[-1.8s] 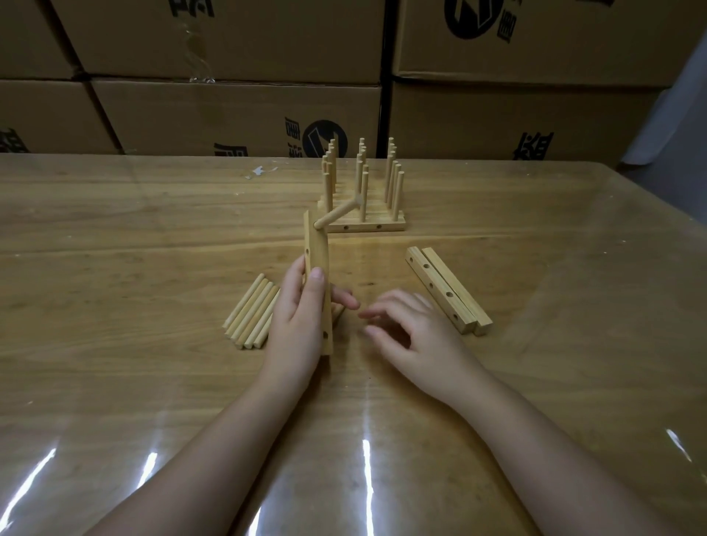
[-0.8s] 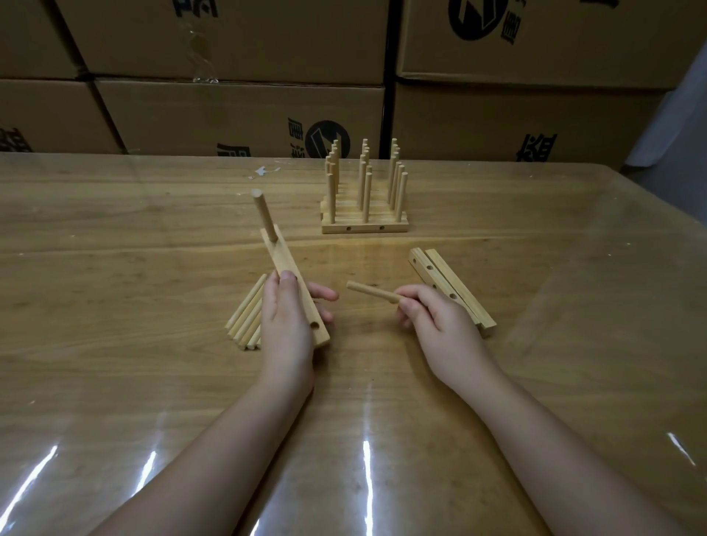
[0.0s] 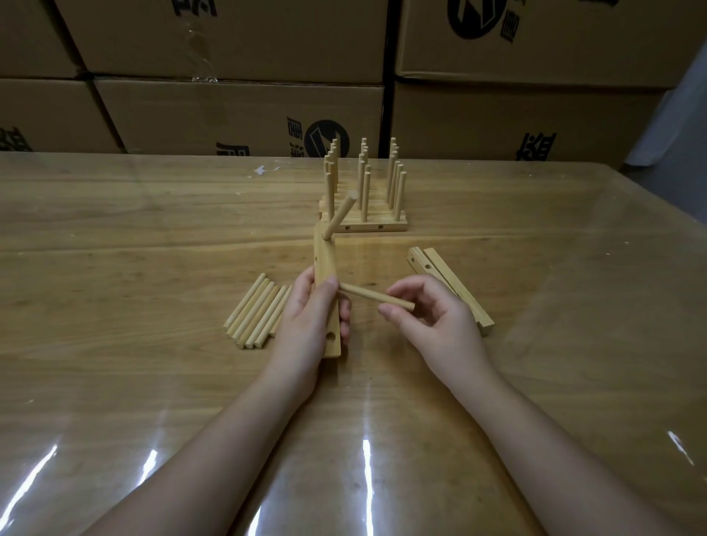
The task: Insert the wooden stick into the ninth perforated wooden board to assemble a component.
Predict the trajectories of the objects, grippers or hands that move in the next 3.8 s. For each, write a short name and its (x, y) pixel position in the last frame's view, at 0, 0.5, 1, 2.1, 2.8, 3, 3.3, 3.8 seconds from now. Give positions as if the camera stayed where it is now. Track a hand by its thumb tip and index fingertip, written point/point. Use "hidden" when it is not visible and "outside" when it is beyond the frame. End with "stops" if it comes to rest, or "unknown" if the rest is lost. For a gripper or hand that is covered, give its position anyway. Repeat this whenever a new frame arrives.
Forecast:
perforated wooden board: (327, 290) (328, 290) (316, 285) (360, 289) (366, 294) (367, 294) (369, 296) (364, 291)
round wooden stick: (376, 296) (386, 277) (414, 272) (396, 282) (409, 279) (409, 278) (394, 275) (383, 283)
left hand: (333, 275)/(340, 271) (323, 275)/(343, 277) (313, 271)/(348, 267) (362, 293)/(370, 275) (366, 299)/(372, 285) stops
right hand: (377, 309)/(382, 293) (408, 283)/(404, 267) (406, 283)/(392, 255) (413, 281)/(401, 272) (426, 279)/(406, 274) (428, 284)/(406, 271) (408, 276)/(393, 267) (391, 273)/(381, 254)

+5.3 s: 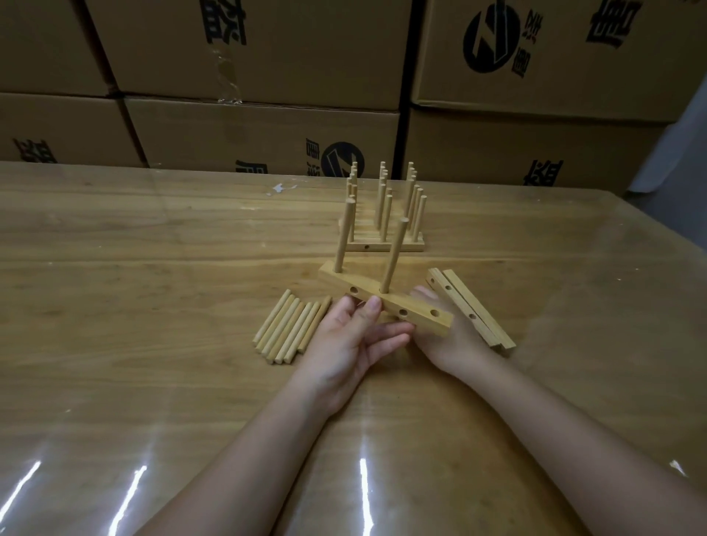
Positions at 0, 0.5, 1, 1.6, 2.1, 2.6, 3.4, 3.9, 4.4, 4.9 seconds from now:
round wooden stick: (394, 255) (400, 256) (400, 256) (392, 256) (399, 261) (393, 258) (390, 272) (390, 275) (391, 275) (385, 270)
round wooden stick: (314, 325) hidden hidden (464, 269) (469, 288) (466, 291) (463, 289) (447, 283) (445, 282) (442, 278)
left hand: (380, 299)/(390, 292) (384, 301)/(398, 291) (383, 301)/(395, 294) (382, 302)/(388, 295) (383, 303)/(391, 296) (378, 300)/(383, 294) (382, 306)/(395, 301) (384, 309)/(399, 309) stops

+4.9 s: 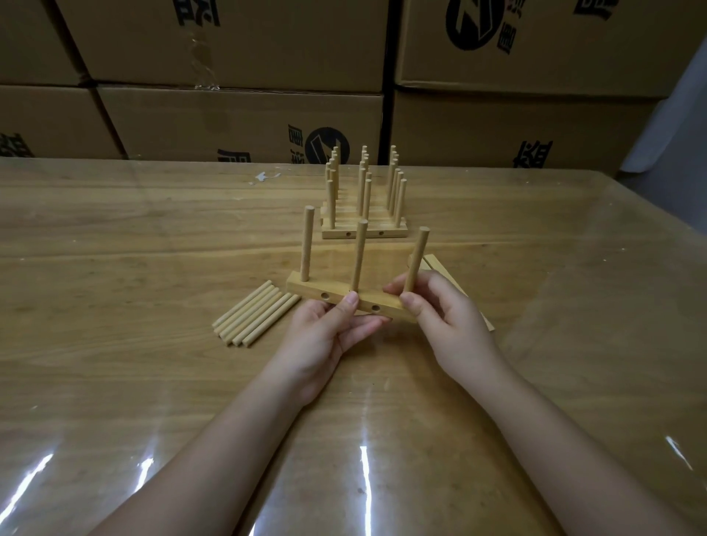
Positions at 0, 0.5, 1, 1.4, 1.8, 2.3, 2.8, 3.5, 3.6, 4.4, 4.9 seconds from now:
right hand: (401, 294)/(387, 285) (412, 280)/(396, 272) (404, 283)/(401, 275) (401, 283)/(401, 278) (402, 285)/(401, 280) (402, 288)/(396, 275) (409, 279)/(388, 286) (413, 277)/(384, 272) (413, 278)/(381, 275) (406, 283)/(386, 290) (407, 284)/(388, 298)

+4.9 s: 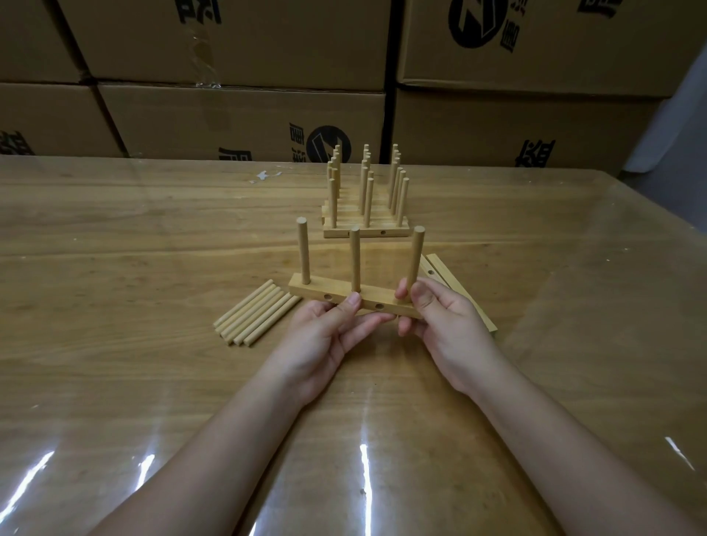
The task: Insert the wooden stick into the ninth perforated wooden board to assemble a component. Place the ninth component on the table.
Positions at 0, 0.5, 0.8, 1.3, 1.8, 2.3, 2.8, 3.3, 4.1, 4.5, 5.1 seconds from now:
perforated wooden board: (356, 297) (355, 296) (358, 298) (355, 298) (348, 291) (358, 264) (366, 239) stops
round wooden stick: (356, 260) (355, 255) (359, 259) (360, 260) (344, 252) (356, 226) (364, 208) stops
round wooden stick: (415, 262) (411, 260) (416, 266) (415, 268) (401, 252) (410, 224) (401, 204) stops
perforated wooden board: (462, 290) (462, 290) (462, 290) (462, 290) (462, 290) (462, 290) (462, 290) (462, 290) (462, 290) (455, 285) (437, 263)
left hand: (358, 296)/(376, 297) (358, 297)/(375, 301) (359, 297)/(378, 299) (359, 297)/(378, 295) (352, 291)/(362, 291) (355, 295)/(362, 285) (362, 297)/(370, 285) (363, 297)/(371, 284) (350, 294)/(362, 282) (351, 291)/(363, 284) (365, 298)/(372, 285)
right hand: (410, 283)/(390, 297) (411, 282)/(388, 278) (414, 284)/(396, 275) (412, 285)/(395, 277) (401, 303)/(400, 279) (408, 266)/(404, 248) (406, 236)/(404, 224) (397, 241)/(402, 230) (441, 283)/(464, 281) (443, 301)/(468, 297) (452, 270)/(436, 279)

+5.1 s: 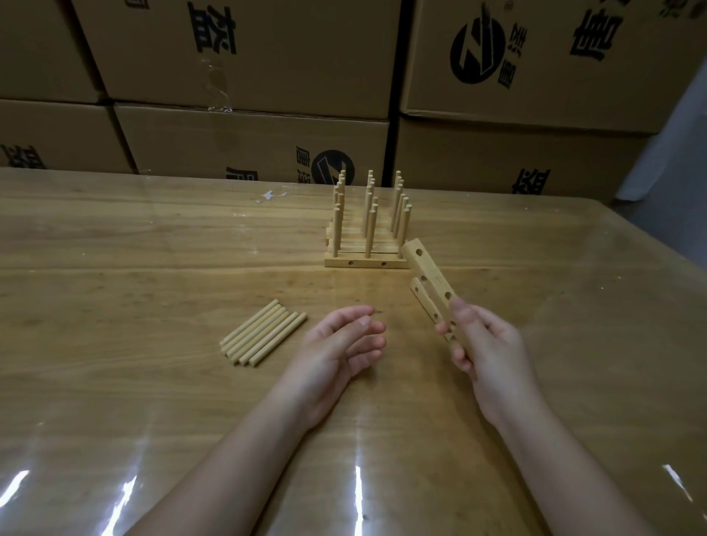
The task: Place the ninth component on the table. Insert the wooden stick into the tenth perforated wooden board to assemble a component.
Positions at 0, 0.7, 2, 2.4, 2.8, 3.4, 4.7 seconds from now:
perforated wooden board: (444, 296) (361, 330) (300, 316) (327, 316) (363, 319) (376, 317) (377, 325)
round wooden stick: (278, 339) (278, 339) (258, 353) (369, 317) (402, 289) (413, 295) (414, 312)
left hand: (371, 323)/(376, 309) (369, 311)/(386, 326) (308, 298)/(326, 302) (317, 298)/(343, 307) (358, 306)/(381, 297) (363, 312)/(379, 291) (370, 329)/(369, 307)
right hand: (455, 298)/(439, 305) (377, 345)/(353, 341) (321, 328)/(310, 319) (397, 318)/(378, 313) (421, 299)/(407, 309) (430, 303)/(421, 291) (429, 312)/(415, 317)

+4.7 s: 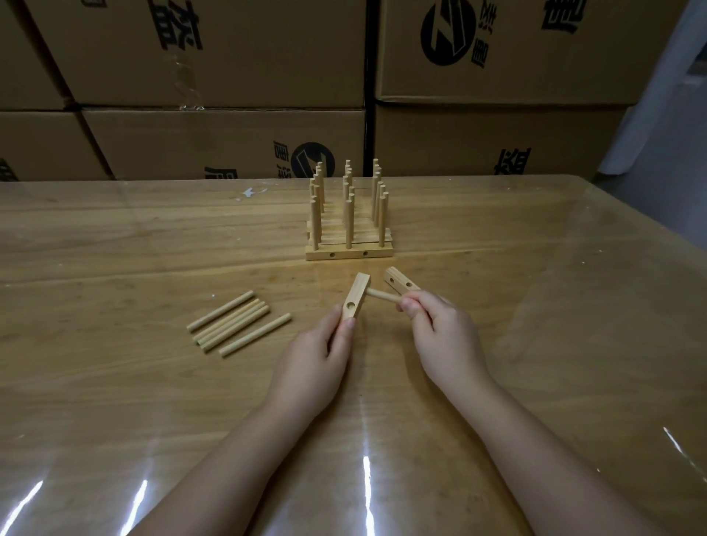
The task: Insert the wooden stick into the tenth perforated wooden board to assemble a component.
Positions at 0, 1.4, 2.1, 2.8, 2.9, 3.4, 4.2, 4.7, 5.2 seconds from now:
perforated wooden board: (349, 314) (316, 310) (312, 312) (314, 321) (311, 320) (317, 323) (318, 320) (291, 312) (288, 312)
round wooden stick: (392, 298) (344, 246) (339, 246) (360, 265) (356, 265) (364, 272) (327, 244) (274, 233) (272, 232)
round wooden stick: (255, 335) (266, 318) (345, 319) (348, 318) (345, 317) (353, 321) (332, 288) (292, 284) (292, 284)
round wooden stick: (236, 328) (236, 328) (236, 328) (236, 328) (236, 328) (236, 328) (236, 328) (236, 328) (228, 356)
left hand: (350, 318)/(349, 297) (304, 290)/(327, 292) (302, 290)/(323, 299) (311, 295)/(323, 306) (312, 295)/(324, 305) (319, 299)/(330, 307) (302, 294)/(332, 302) (272, 288)/(309, 295) (272, 289)/(310, 302)
right hand: (408, 298)/(395, 303) (315, 309)/(309, 313) (365, 323)/(346, 321) (366, 318)/(361, 319) (365, 318)/(358, 318) (371, 319)/(358, 318) (360, 333)/(354, 340) (290, 307)/(279, 313) (284, 304)/(285, 305)

